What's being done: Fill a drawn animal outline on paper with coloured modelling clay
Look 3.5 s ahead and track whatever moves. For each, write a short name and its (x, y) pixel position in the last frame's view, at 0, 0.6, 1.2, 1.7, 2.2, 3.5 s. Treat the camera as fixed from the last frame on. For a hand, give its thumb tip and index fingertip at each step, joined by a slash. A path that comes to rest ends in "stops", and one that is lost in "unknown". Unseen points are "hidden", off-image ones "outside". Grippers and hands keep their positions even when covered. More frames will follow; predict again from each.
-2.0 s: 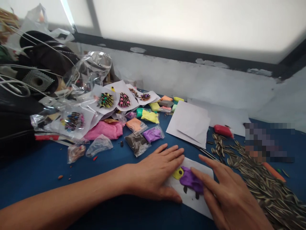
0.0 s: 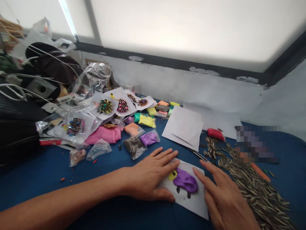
left hand: (176, 206)/(181, 163) (176, 206)/(185, 168) (176, 200)/(180, 162) unknown
right hand: (205, 186)/(191, 170) (203, 185)/(190, 171) (208, 185)/(193, 172) (213, 197)/(194, 177) (217, 200)/(195, 179) (214, 194)/(195, 174)

